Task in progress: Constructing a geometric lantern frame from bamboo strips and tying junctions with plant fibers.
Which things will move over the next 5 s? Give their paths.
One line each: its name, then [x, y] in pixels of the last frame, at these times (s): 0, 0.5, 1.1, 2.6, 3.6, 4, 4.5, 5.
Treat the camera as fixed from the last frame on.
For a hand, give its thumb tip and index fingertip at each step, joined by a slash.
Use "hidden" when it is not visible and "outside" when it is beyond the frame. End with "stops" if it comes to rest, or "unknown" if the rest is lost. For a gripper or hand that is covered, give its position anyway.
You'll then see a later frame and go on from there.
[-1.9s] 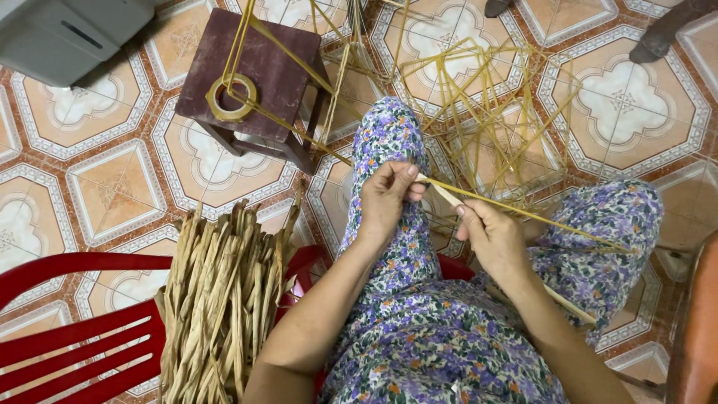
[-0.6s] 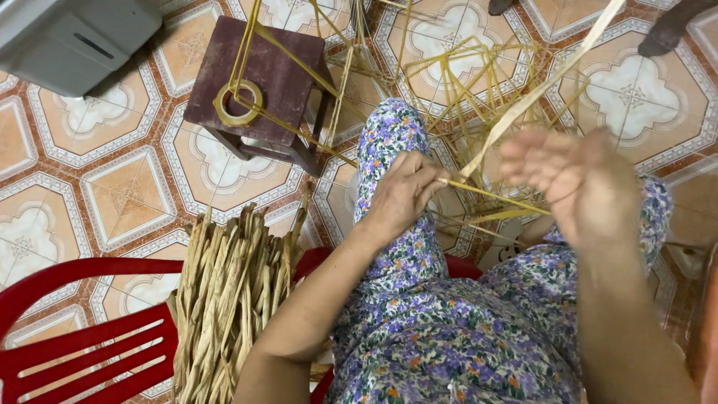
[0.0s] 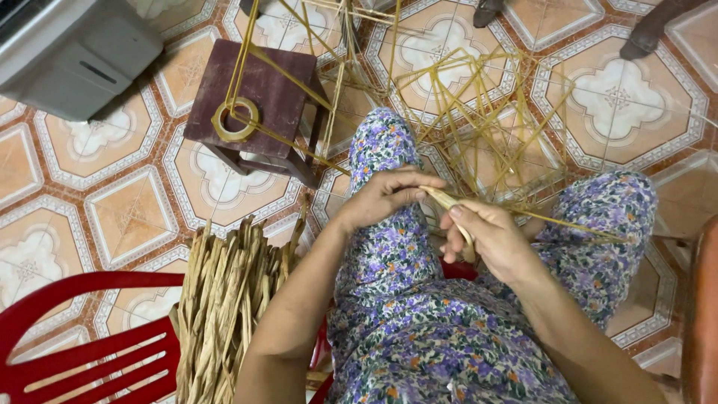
yellow taped rod frame: [337, 167] [344, 159] [347, 167] [353, 165] [325, 169] [326, 168] stops
flat tan dried fiber strip: [454, 211] [525, 86] [438, 143] [441, 124] [482, 161] [466, 142] [425, 209] [482, 192]
thin white bamboo strand: hidden hidden hidden hidden [541, 229] [536, 221] [519, 220] [515, 222]
left hand: [429, 200]/[446, 185] [419, 174]/[418, 192] [422, 169]/[424, 186] [441, 167]/[448, 160] [440, 175]/[453, 150] [420, 195]/[420, 182] [429, 202]/[429, 191] [440, 195]/[433, 190]
right hand: [456, 210]/[443, 225] outside outside outside [432, 194]/[432, 188] [442, 173]/[438, 176] [430, 220]/[427, 211] [494, 185]/[462, 170]

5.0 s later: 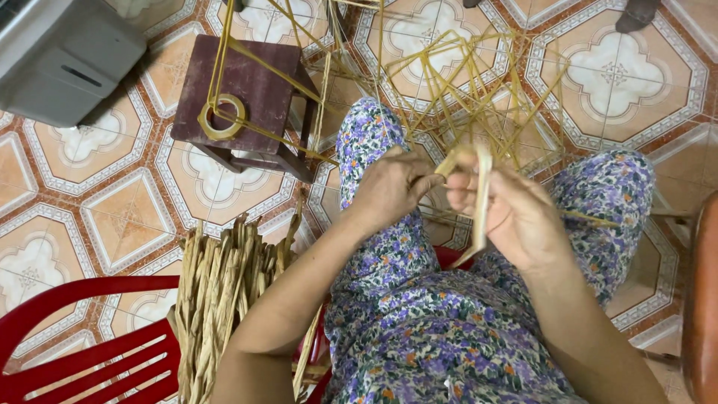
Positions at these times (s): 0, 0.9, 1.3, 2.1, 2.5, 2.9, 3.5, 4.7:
yellow taped rod frame: [328, 160] [321, 160] [325, 159] [325, 162] [403, 178] [320, 160] [320, 160] [338, 164]
flat tan dried fiber strip: [482, 180] [437, 204] [456, 220] [477, 222] [474, 220] [477, 217] [542, 109] [458, 184]
thin white bamboo strand: [518, 208] [512, 210] [512, 203] [378, 103] [400, 160] [338, 97] [331, 102] [342, 104]
left hand: [440, 184]/[433, 180] [449, 173]/[441, 173] [458, 183]/[456, 183] [447, 178]/[442, 184] [397, 153]/[382, 139] [433, 179]/[468, 152] [448, 181]/[438, 177] [444, 192]/[436, 206]
right hand: [495, 171]/[462, 158] [445, 211]/[439, 214] [461, 227]/[450, 225] [499, 241]/[482, 242] [502, 243]/[484, 245] [508, 238]/[489, 239] [532, 199]/[503, 199] outside

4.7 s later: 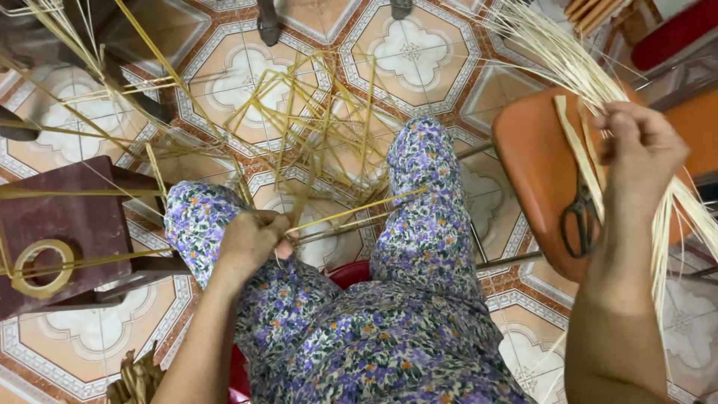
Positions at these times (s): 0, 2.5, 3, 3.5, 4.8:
yellow taped rod frame: [166, 251] [171, 252] [170, 247] [162, 260] [145, 258]
flat tan dried fiber strip: [297, 202] [291, 200] [296, 190] [285, 166] [285, 184]
thin white bamboo strand: [129, 196] [132, 197] [131, 191] [116, 204] [120, 199]
thin white bamboo strand: [606, 110] hidden hidden hidden [302, 205]
left hand: [287, 216]/[292, 231] [286, 212]/[292, 226] [286, 213]/[293, 219] [287, 210]/[287, 204] [285, 210]/[275, 205]

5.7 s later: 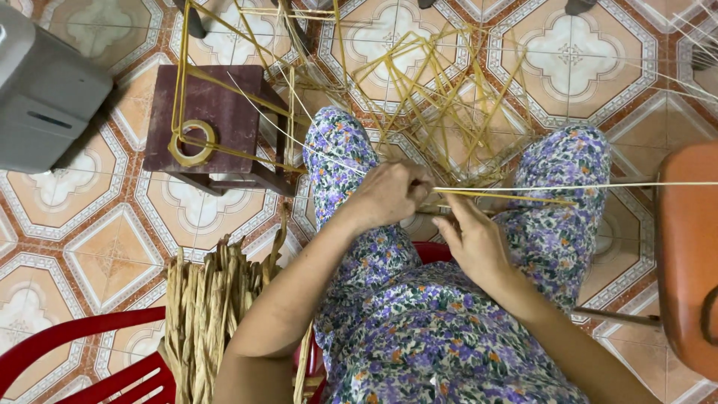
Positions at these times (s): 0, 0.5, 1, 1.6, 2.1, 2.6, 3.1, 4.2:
flat tan dried fiber strip: [438, 209] [479, 220] [481, 203] [441, 201] [460, 237] [511, 205] [450, 202] [504, 207]
thin white bamboo strand: [443, 189] [449, 189] [445, 193] [448, 190] [486, 195] [435, 167] [444, 166] [393, 137]
left hand: [422, 187]/[422, 192] [439, 205]/[437, 188] [434, 180]/[429, 175] [432, 195]/[433, 195] [483, 202]/[475, 195] [446, 181]/[445, 173] [448, 188]/[445, 180] [446, 209]/[448, 178]
right hand: [435, 221]/[444, 186] [468, 203]/[457, 205] [492, 218]/[471, 201] [442, 227]/[441, 210] [459, 234]/[448, 238] [506, 189]/[478, 187] [464, 231]/[464, 206] [484, 163]/[460, 165]

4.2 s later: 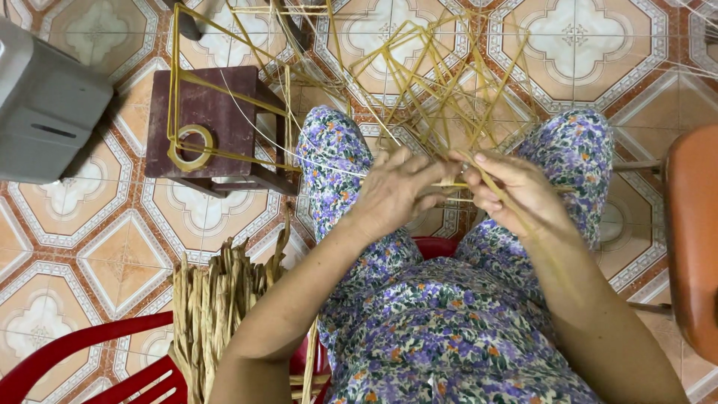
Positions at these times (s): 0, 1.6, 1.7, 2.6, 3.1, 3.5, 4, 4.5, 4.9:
yellow taped rod frame: [294, 168] [309, 177] [309, 176] [310, 170] [303, 164] stops
flat tan dried fiber strip: [505, 199] [464, 135] [466, 135] [490, 148] [461, 145] [466, 146] [454, 207] [443, 207] [455, 215]
thin white bamboo strand: [387, 132] [307, 141] [304, 141] [295, 145] [290, 140] [299, 139] [297, 146] [361, 125] [364, 121]
thin white bamboo strand: hidden outside outside [686, 260] [551, 212] [551, 210] [500, 201] stops
left hand: [446, 203]/[446, 172] [460, 200]/[447, 212] [460, 201]/[450, 210] [473, 210]/[469, 204] [454, 198]/[456, 183] [456, 196]/[457, 186] [454, 202]/[441, 198] [433, 209]/[438, 198] [442, 208]/[457, 194]
right hand: [483, 154]/[458, 157] outside outside unknown

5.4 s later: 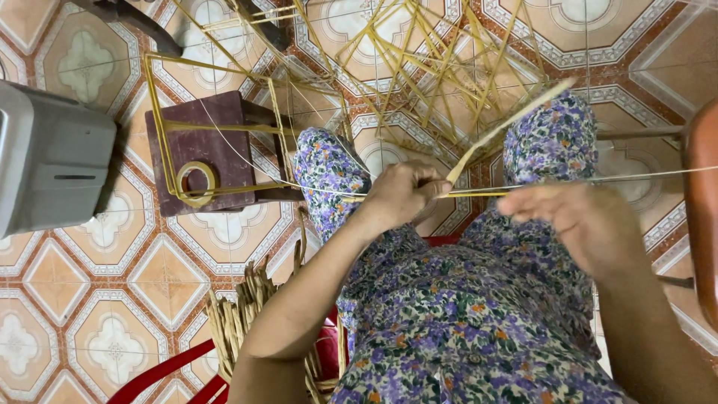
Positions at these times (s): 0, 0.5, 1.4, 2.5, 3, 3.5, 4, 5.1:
flat tan dried fiber strip: [499, 127] [458, 194] [459, 151] [491, 179] [464, 198] [466, 211] [527, 209] [520, 199]
thin white bamboo strand: [331, 131] [339, 139] [332, 142] [334, 137] [346, 138] [336, 151] [336, 151] [342, 161]
thin white bamboo strand: [494, 189] [503, 191] [499, 191] [604, 185] [572, 190] [527, 186] [432, 131] [407, 115]
left hand: [448, 191]/[443, 190] [447, 204]/[451, 195] [449, 185]/[444, 192] [463, 190]/[457, 187] [476, 183]/[471, 162] [509, 188]/[505, 193] [459, 164]/[459, 160] [457, 184]/[485, 148]
right hand: [571, 188]/[521, 189] [456, 208]/[454, 192] [503, 210]/[480, 199] [505, 200]/[476, 198] [470, 210]/[466, 196] [475, 223]/[467, 223] [523, 194]/[499, 197] [525, 190]/[498, 193]

